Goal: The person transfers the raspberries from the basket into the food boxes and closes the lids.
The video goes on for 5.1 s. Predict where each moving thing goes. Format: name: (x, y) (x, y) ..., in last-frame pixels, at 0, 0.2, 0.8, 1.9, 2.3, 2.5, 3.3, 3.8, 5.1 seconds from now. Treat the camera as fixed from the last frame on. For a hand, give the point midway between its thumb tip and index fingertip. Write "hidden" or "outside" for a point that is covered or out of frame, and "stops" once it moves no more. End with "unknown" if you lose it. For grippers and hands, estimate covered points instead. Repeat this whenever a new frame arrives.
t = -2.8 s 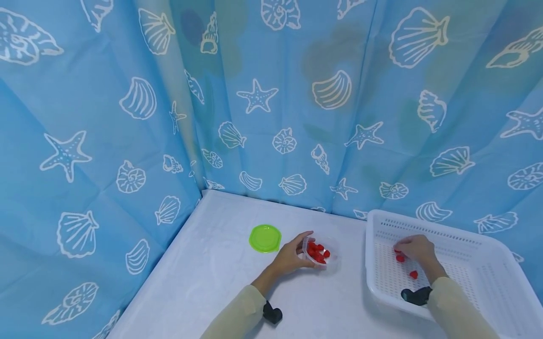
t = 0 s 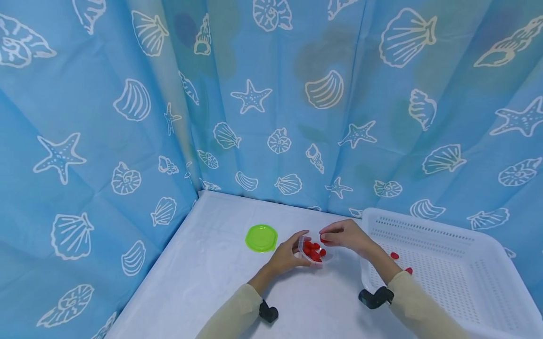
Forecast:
red raspberry: (395, 255) (395, 255) (395, 255) (395, 255) (395, 255) (395, 255) (389, 254) (385, 253) (382, 251)
right hand: (322, 232) (321, 236) (321, 240) (356, 213) (379, 220) (388, 232) unknown

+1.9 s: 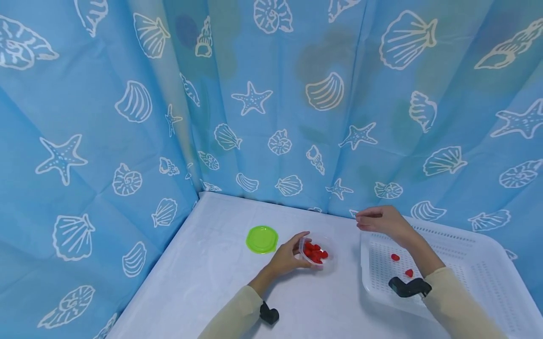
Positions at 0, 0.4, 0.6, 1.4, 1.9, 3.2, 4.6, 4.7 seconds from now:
red raspberry: (395, 257) (395, 257) (395, 257) (389, 255) (386, 254) (382, 252) (344, 229) (340, 231)
right hand: (357, 215) (379, 222) (389, 233) unknown

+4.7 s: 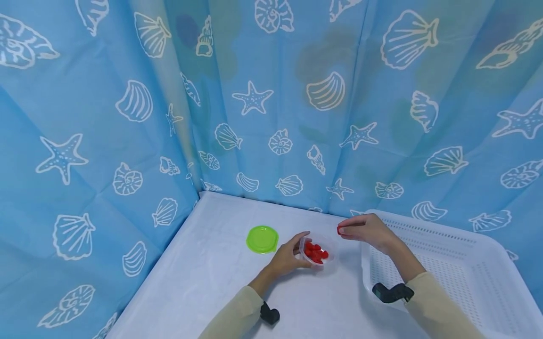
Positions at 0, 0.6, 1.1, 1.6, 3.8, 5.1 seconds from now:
red raspberry: (340, 231) (326, 240) (322, 247) hidden hidden hidden
red raspberry: (410, 273) (410, 273) (410, 273) hidden hidden (389, 239)
right hand: (340, 225) (326, 235) (324, 239) (334, 231) unknown

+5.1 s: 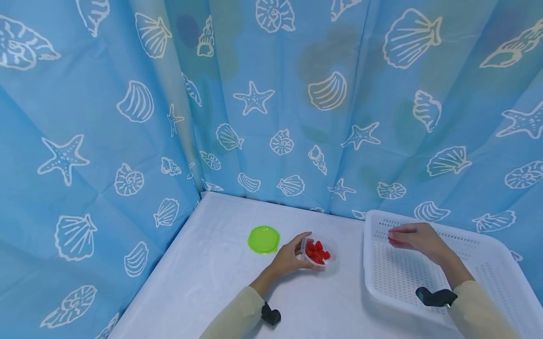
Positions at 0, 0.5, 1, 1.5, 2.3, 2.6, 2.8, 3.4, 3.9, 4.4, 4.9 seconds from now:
clear plastic food box: (316, 252) (317, 252) (317, 252) (308, 253) (301, 253) stops
red raspberry: (391, 240) (371, 229) (344, 236) (322, 244) (309, 251) (306, 253) (305, 253) hidden hidden hidden hidden
left hand: (317, 245) (317, 245) (316, 245) (307, 246) (301, 246) (301, 246) (300, 247) (299, 246) (276, 227) (252, 215) (249, 217)
right hand: (388, 229) (369, 219) (342, 225) (320, 233) (311, 244) (309, 246) (308, 246) (308, 246) (297, 225) (278, 215) (280, 222)

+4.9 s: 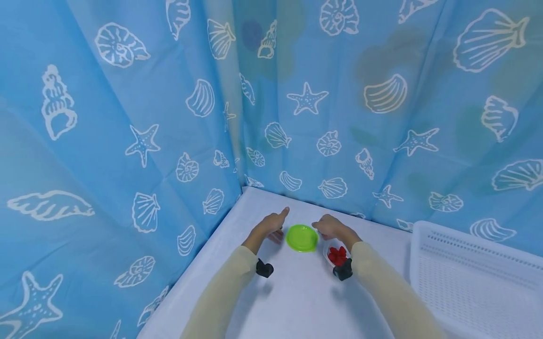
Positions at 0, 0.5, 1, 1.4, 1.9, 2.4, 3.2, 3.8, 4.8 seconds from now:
round green lid: (302, 238) (302, 238) (303, 236) (302, 235) (298, 231) (314, 218) (337, 209) (346, 221) (352, 234)
left hand: (288, 215) (289, 216) (285, 213) (285, 217) (287, 216) (301, 203) (330, 200) (336, 206) (337, 227)
right hand: (319, 223) (319, 222) (321, 222) (319, 226) (313, 220) (331, 208) (344, 211) (361, 209) (363, 221)

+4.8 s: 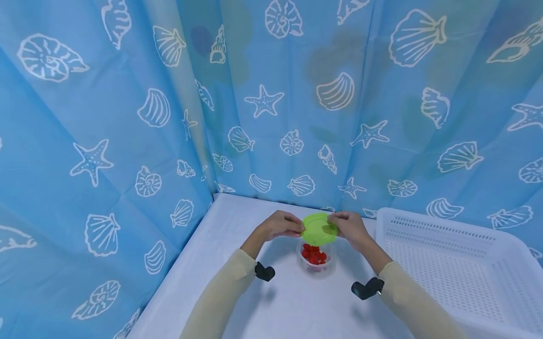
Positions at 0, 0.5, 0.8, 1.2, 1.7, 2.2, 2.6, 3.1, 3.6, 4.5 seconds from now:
clear plastic food box: (315, 256) (315, 256) (315, 256) (315, 256) (315, 256) (315, 256) (315, 256) (315, 256) (315, 261) (304, 254)
round green lid: (319, 229) (314, 240) (315, 244) (316, 243) (318, 232) (316, 244) (315, 247) (315, 249) (316, 248) (304, 242)
left hand: (306, 223) (307, 222) (310, 225) (309, 222) (305, 222) (305, 229) (304, 232) (304, 233) (303, 232) (294, 228)
right hand: (331, 215) (331, 228) (329, 230) (332, 232) (336, 229) (334, 237) (336, 236) (335, 239) (335, 239) (324, 233)

